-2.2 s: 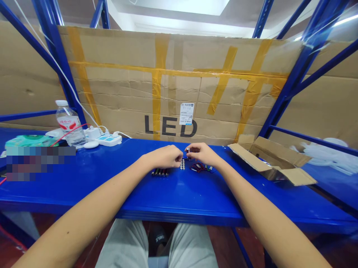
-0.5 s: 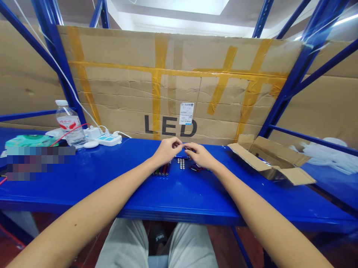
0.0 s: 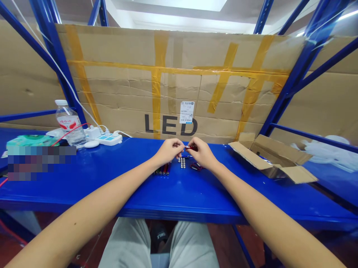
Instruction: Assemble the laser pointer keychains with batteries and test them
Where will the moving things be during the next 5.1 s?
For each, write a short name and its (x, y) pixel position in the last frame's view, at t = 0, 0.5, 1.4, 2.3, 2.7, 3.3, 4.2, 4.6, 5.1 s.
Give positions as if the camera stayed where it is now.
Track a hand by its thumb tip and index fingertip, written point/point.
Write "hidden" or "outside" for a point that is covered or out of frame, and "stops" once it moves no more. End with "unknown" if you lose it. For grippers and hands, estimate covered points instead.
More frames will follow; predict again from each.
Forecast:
red laser pointer: (191, 147) (190, 148) (189, 148) (168, 144) (182, 152) (181, 147) stops
small metal end cap: (185, 147) (184, 147) (184, 148) (169, 138) (189, 153) (186, 148) hidden hidden hidden
carabiner keychain clip: hidden hidden hidden (193, 167) (192, 155) (190, 150) stops
left hand: (186, 147)/(184, 149) (185, 147)/(184, 149) (184, 148)/(183, 149) (173, 136)/(171, 134) (189, 155)/(189, 155) (186, 148)/(184, 149) (186, 152)/(185, 147) (186, 151)/(187, 145) (184, 151)/(185, 152)
right hand: (188, 149)/(190, 149) (186, 150)/(188, 148) (184, 150)/(184, 151) (196, 172)/(194, 173) (191, 155)/(193, 157) (187, 146)/(189, 148) (190, 147)/(192, 148) (190, 151)/(191, 152) (189, 152)/(189, 153)

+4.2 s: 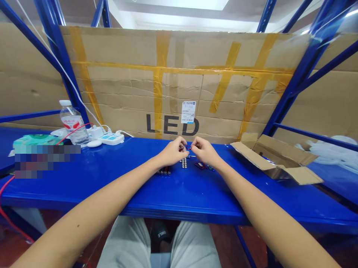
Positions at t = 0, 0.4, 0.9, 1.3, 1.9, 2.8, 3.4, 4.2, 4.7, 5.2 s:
red laser pointer: (183, 147) (185, 148) (183, 148) (181, 143) (187, 146) (192, 145) stops
left hand: (187, 152)/(186, 147) (187, 150)/(188, 145) (185, 151)/(186, 152) (181, 144)/(182, 144) (189, 146)/(189, 140) (167, 125)/(180, 134) (165, 124)/(179, 133) (167, 125)/(181, 135) stops

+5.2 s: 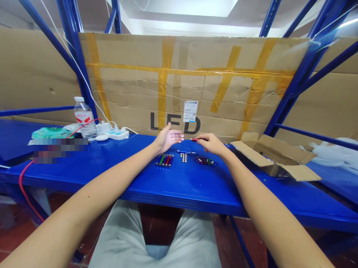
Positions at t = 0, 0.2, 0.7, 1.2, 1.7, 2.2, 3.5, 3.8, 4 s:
red laser pointer: (195, 140) (195, 140) (195, 140) (197, 139) (197, 140) (197, 138) (187, 142) stops
left hand: (169, 121)/(182, 132) (169, 121)/(183, 132) (169, 122)/(182, 132) (169, 122)/(181, 133) (169, 123)/(181, 131) (169, 123)/(181, 132) (186, 142)/(186, 142) (185, 143)/(185, 143) (183, 142)/(184, 143)
right hand: (197, 141)/(192, 143) (197, 141)/(192, 143) (197, 141)/(192, 142) (198, 140)/(194, 142) (199, 141)/(194, 142) (199, 139)/(194, 139) (190, 144)/(186, 145) (188, 145)/(184, 142) (193, 146)/(188, 141)

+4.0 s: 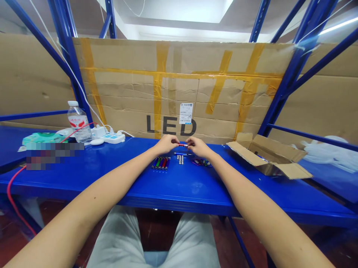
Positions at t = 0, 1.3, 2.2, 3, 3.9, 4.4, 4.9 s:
red laser pointer: (183, 145) (184, 152) (184, 153) hidden (184, 153) stops
blue laser pointer: (168, 163) (168, 163) (168, 163) (168, 163) (180, 162) (196, 145) (196, 144)
left hand: (179, 144)/(180, 145) (179, 151)/(180, 151) (179, 154)/(181, 152) (168, 156)/(169, 157) (171, 155)/(172, 157) (182, 162)/(182, 164) (180, 161)/(181, 164)
right hand: (189, 147)/(184, 143) (192, 149)/(187, 149) (192, 153)/(188, 152) (178, 156)/(174, 159) (186, 171)/(183, 171) (197, 149)/(198, 148) (197, 148)/(198, 148)

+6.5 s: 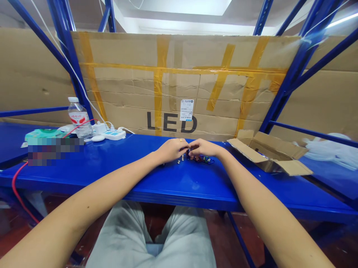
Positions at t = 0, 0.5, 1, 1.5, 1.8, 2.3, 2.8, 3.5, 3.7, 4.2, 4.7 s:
silver button battery: hidden hidden hidden hidden (179, 163) (179, 163) (179, 162) (185, 147) (186, 147) (171, 174) (171, 172)
left hand: (187, 149)/(190, 150) (184, 148)/(190, 147) (177, 160)/(181, 162) (177, 162)/(177, 162) (185, 146)/(186, 146) (179, 152)/(181, 155) (177, 163)/(179, 164) (185, 148)/(186, 147) (185, 147)/(185, 146) (184, 157)/(184, 159) (169, 174)/(172, 171)

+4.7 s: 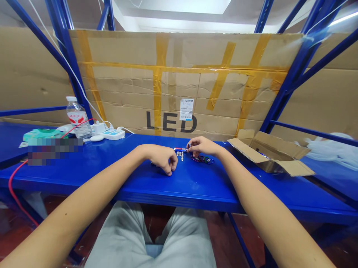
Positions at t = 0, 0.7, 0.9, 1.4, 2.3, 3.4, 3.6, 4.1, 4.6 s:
small metal end cap: hidden hidden hidden (172, 149) (181, 144) (181, 142) stops
silver button battery: (171, 172) (185, 148) hidden hidden hidden hidden hidden hidden hidden
left hand: (169, 174)/(172, 172) (185, 155)/(186, 153) (185, 154)/(188, 153) (172, 152)/(172, 153) (180, 144)/(181, 145) stops
right hand: (188, 151)/(188, 149) (188, 158)/(187, 158) (188, 158)/(187, 158) (187, 154)/(184, 152) (185, 147)/(179, 147) (184, 145)/(186, 143) (182, 143)/(184, 144) (182, 146)/(184, 142) (183, 143)/(183, 147)

